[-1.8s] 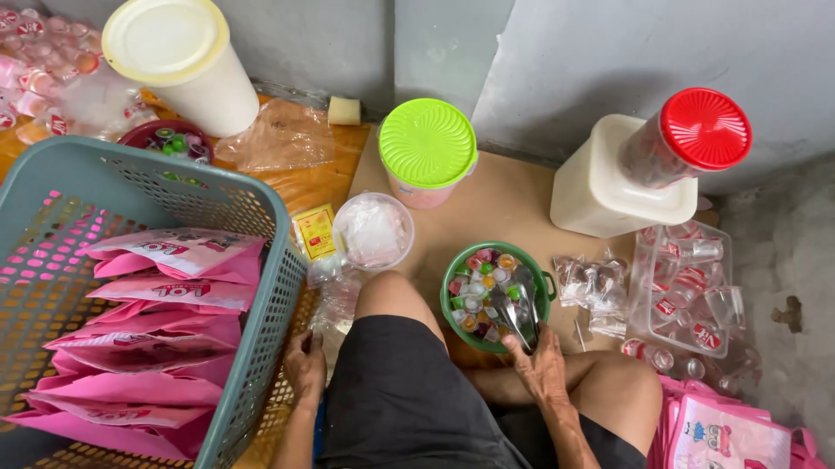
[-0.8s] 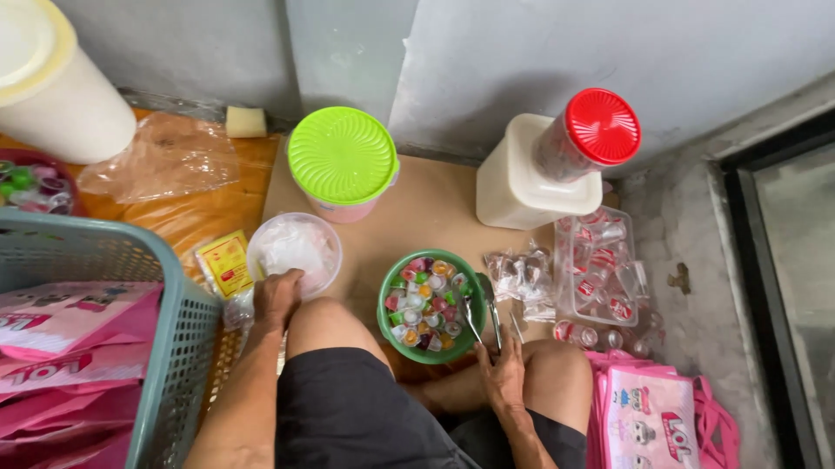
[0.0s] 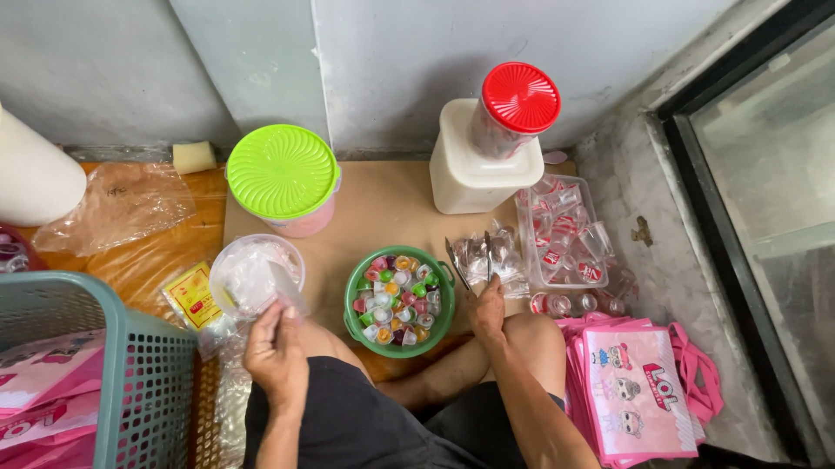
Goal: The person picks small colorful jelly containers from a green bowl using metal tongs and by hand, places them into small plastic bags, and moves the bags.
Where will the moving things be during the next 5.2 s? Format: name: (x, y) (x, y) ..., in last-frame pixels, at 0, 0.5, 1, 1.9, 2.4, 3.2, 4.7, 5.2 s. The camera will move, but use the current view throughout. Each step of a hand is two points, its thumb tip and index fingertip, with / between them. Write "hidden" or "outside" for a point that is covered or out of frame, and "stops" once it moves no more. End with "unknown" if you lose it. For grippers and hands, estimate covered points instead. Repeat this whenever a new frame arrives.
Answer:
metal tongs: (472, 266) (477, 275) (469, 279) (436, 362) (432, 353) (444, 342) stops
small clear plastic bag: (286, 289) (356, 316) (350, 314) (350, 311) (373, 315) (381, 328) (341, 314) (338, 317)
left hand: (291, 315)/(281, 302) (353, 338)/(349, 325) (349, 334)/(345, 321) (348, 335)/(344, 321) (371, 345)/(365, 330) (376, 350)/(363, 335) (331, 302)/(348, 293) (360, 312)/(354, 302)
right hand: (471, 294)/(496, 276) (468, 297)/(484, 287) (460, 303)/(459, 289) (461, 398)/(458, 381) (436, 378)/(438, 367) (406, 353)/(409, 346) (396, 317)/(398, 307) (390, 311)/(390, 298)

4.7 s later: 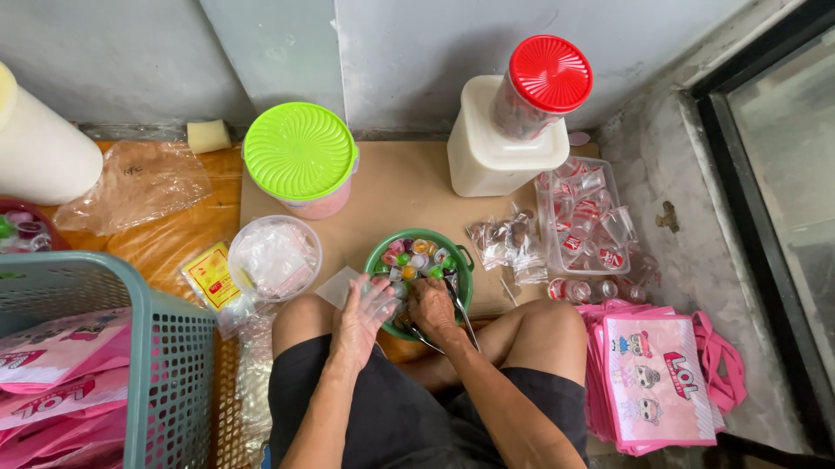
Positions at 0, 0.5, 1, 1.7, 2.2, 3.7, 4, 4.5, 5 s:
small clear plastic bag: (357, 294) (355, 297) (356, 296) (357, 301) (335, 311) (335, 301) (332, 301) (333, 301) (351, 309)
green jelly cup: hidden hidden hidden (396, 308) (364, 313) (360, 301) (358, 301) (358, 302) (382, 315)
left hand: (348, 282)/(364, 273) (377, 293)/(371, 283) (378, 287)/(371, 283) (379, 289)/(377, 282) (353, 299)/(363, 287) (350, 288)/(355, 276) (347, 289)/(354, 275) (345, 289)/(355, 274) (370, 308)/(376, 283)
right hand: (411, 299)/(413, 288) (405, 292)/(406, 279) (404, 305)/(410, 291) (392, 317)/(401, 301) (379, 314)/(376, 311) (388, 299)/(389, 289) (390, 307)/(386, 297) (397, 291)/(395, 288) (391, 323)/(389, 315)

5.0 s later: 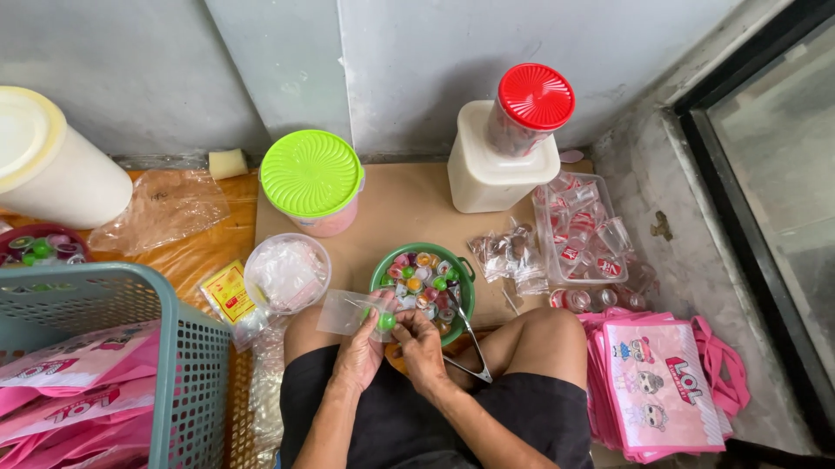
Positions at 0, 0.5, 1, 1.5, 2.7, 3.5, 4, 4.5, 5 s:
small clear plastic bag: (356, 315) (364, 320) (368, 315) (368, 309) (379, 310) (385, 311) (379, 311) (380, 312) (373, 307)
green jelly cup: (386, 320) (375, 316) (371, 307) (368, 309) (376, 304) (379, 304) (371, 302) (371, 304) (363, 301)
orange jelly cup: hidden hidden hidden hidden hidden hidden (423, 314) (394, 311) (385, 304)
left hand: (374, 313)/(379, 291) (379, 317)/(386, 299) (381, 316)/(384, 310) (385, 320)/(381, 299) (373, 309)/(384, 301) (387, 314)/(393, 301) (378, 308)/(386, 300) stops
right hand: (394, 328)/(393, 320) (392, 334)/(391, 323) (398, 333)/(392, 315) (421, 295)/(412, 278) (402, 327)/(400, 325) (400, 338)/(391, 328) (421, 330)/(423, 307) (406, 320)/(404, 313) (413, 269)/(417, 257)

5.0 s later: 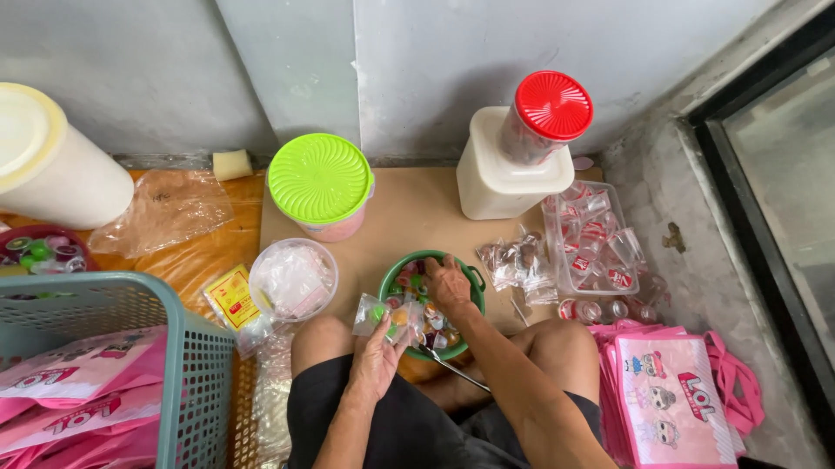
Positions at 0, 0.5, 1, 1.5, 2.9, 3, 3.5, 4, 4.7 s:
small clear plastic bag: (388, 319) (387, 315) (391, 323) (392, 326) (428, 379) (424, 370) (430, 366) (426, 359) (430, 356)
green jelly cup: (377, 313) (375, 309) (380, 316) (377, 318) (425, 400) (419, 391) (421, 384) hidden hidden
green jelly cup: (391, 331) (392, 327) hidden hidden (440, 392) (432, 382) (436, 376) hidden hidden
orange jelly cup: (399, 317) (399, 312) (398, 321) (400, 321) (426, 378) (421, 369) (423, 368) hidden hidden
left hand: (386, 321)/(395, 313) (389, 319)/(392, 309) (393, 324)/(395, 312) (389, 325)/(396, 310) (423, 358)/(427, 355) (419, 351)/(422, 347) (423, 350)/(423, 349) (422, 355)/(411, 338) (421, 351)/(402, 336)
right hand: (426, 278)/(431, 266) (437, 298)/(447, 299) (418, 333)/(414, 328) (412, 346)/(419, 334) (434, 355)/(431, 346) (437, 350)/(441, 329) (446, 345)/(452, 332) (438, 352)/(446, 341) (450, 344)/(459, 333)

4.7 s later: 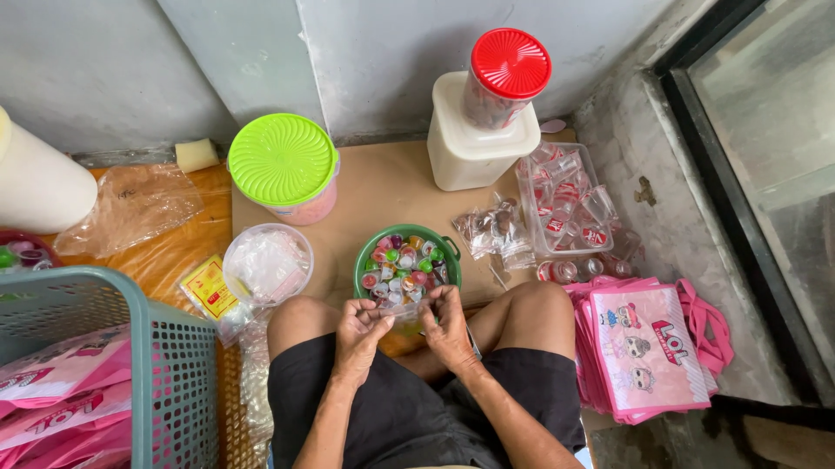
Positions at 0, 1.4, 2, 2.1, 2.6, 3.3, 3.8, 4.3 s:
left hand: (393, 320)/(373, 307) (400, 327)/(381, 309) (404, 331)/(390, 314) (403, 329)/(391, 315) (402, 329)/(388, 312) (398, 325)/(387, 314) (388, 318)/(377, 326) (384, 313)/(373, 316)
right hand: (421, 309)/(428, 297) (408, 329)/(411, 316) (408, 328)/(410, 315) (409, 328)/(411, 314) (407, 328)/(411, 314) (406, 331)/(408, 318) (407, 332)/(410, 319) (426, 335)/(428, 321)

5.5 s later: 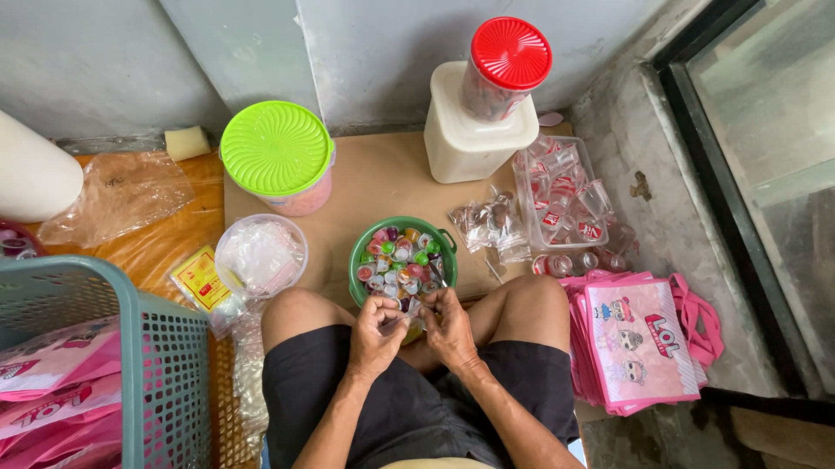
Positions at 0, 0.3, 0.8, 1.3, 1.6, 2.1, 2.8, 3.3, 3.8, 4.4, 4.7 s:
small clear plastic bag: (411, 322) (412, 320) (416, 319) (409, 324) (411, 324) (520, 240) (484, 250) stops
small clear plastic bag: hidden hidden hidden hidden hidden hidden hidden hidden (319, 259) (418, 312) (402, 314)
left hand: (408, 322)/(395, 308) (407, 323)/(394, 308) (398, 317)/(382, 305) (395, 313)/(382, 302) (398, 315)/(388, 305) (336, 307)/(324, 305) (272, 283)/(267, 283) (277, 273)/(267, 268) (315, 287)/(317, 264) (412, 344)/(407, 328) (389, 327)/(378, 314)
right hand: (422, 310)/(426, 301) (419, 316)/(425, 307) (439, 303)/(444, 301) (429, 322)/(427, 319) (423, 334)/(423, 317) (527, 243)/(524, 243) (479, 269)/(485, 249) (477, 296)/(485, 273) (441, 299)/(436, 300) (406, 329)/(412, 337) (415, 325)/(420, 324)

